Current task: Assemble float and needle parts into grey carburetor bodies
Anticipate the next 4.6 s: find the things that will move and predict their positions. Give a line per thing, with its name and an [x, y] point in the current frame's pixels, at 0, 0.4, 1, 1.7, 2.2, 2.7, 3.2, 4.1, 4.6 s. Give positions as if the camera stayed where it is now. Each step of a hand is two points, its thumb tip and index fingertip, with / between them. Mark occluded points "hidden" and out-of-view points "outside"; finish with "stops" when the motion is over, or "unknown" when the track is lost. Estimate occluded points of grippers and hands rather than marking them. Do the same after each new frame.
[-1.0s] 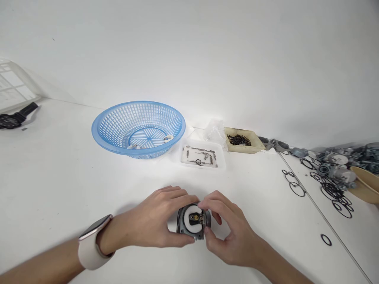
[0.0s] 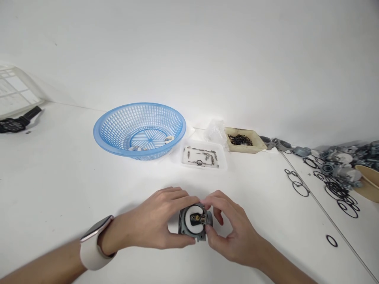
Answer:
left hand: [193, 241]/[201, 214] [194, 242]/[202, 212] [194, 243]/[202, 212] [195, 246]/[202, 212] [194, 242]/[204, 210] [193, 232]/[203, 210] [190, 234]/[201, 212] [193, 242]/[204, 209] [193, 239]/[204, 209]
right hand: [213, 226]/[200, 207] [213, 236]/[198, 214] [213, 228]/[201, 213] [213, 228]/[199, 214] [213, 227]/[200, 217] [213, 223]/[199, 213] [212, 225]/[199, 212] [212, 231]/[199, 216] [211, 223]/[200, 209]

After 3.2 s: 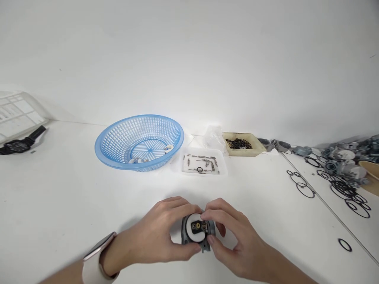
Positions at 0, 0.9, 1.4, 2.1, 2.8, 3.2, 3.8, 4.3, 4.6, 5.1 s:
left hand: [194, 245]/[204, 221] [198, 253]/[206, 217] [197, 250]/[207, 218] [200, 257]/[206, 214] [194, 252]/[205, 215] [199, 255]/[205, 214] [202, 254]/[205, 219] [202, 256]/[205, 218] [201, 256]/[206, 219] [201, 251]/[207, 218]

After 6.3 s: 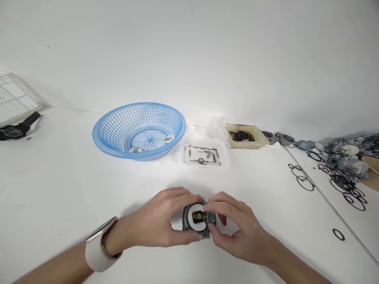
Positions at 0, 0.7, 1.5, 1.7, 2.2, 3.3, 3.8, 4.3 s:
left hand: [200, 239]/[208, 209] [200, 237]/[206, 209] [203, 244]/[203, 211] [204, 247]/[202, 211] [203, 246]/[203, 211] [203, 238]/[204, 210] stops
right hand: [215, 221]/[203, 213] [215, 223]/[202, 214] [203, 154]/[204, 150] [204, 157]/[205, 151] [210, 152]/[212, 151] [210, 216]/[195, 216] [211, 215]/[197, 213] [205, 215]/[190, 214]

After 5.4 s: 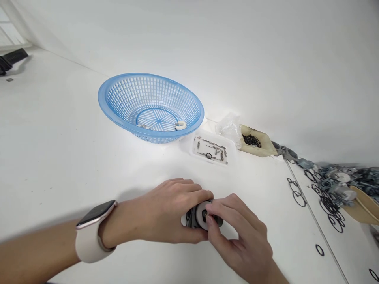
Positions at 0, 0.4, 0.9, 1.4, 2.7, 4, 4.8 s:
left hand: [205, 231]/[210, 211] [207, 233]/[212, 210] [207, 232]/[214, 209] [203, 230]/[215, 202] [203, 226]/[211, 209] [200, 233]/[213, 205] [203, 236]/[213, 206]
right hand: [214, 212]/[206, 211] [214, 215]/[206, 220] [221, 215]/[217, 208] [234, 185]/[227, 186] [222, 223]/[216, 214] [223, 222]/[213, 210] [221, 221]/[213, 210]

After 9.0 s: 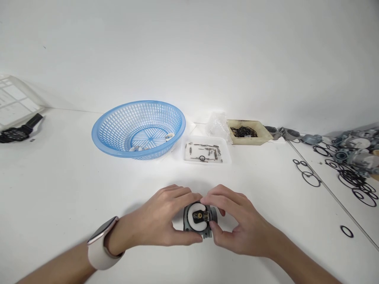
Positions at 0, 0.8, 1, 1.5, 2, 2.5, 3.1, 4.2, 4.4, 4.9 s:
right hand: [218, 219]/[200, 206] [218, 219]/[202, 204] [217, 224]/[200, 207] [216, 223]/[198, 212] stops

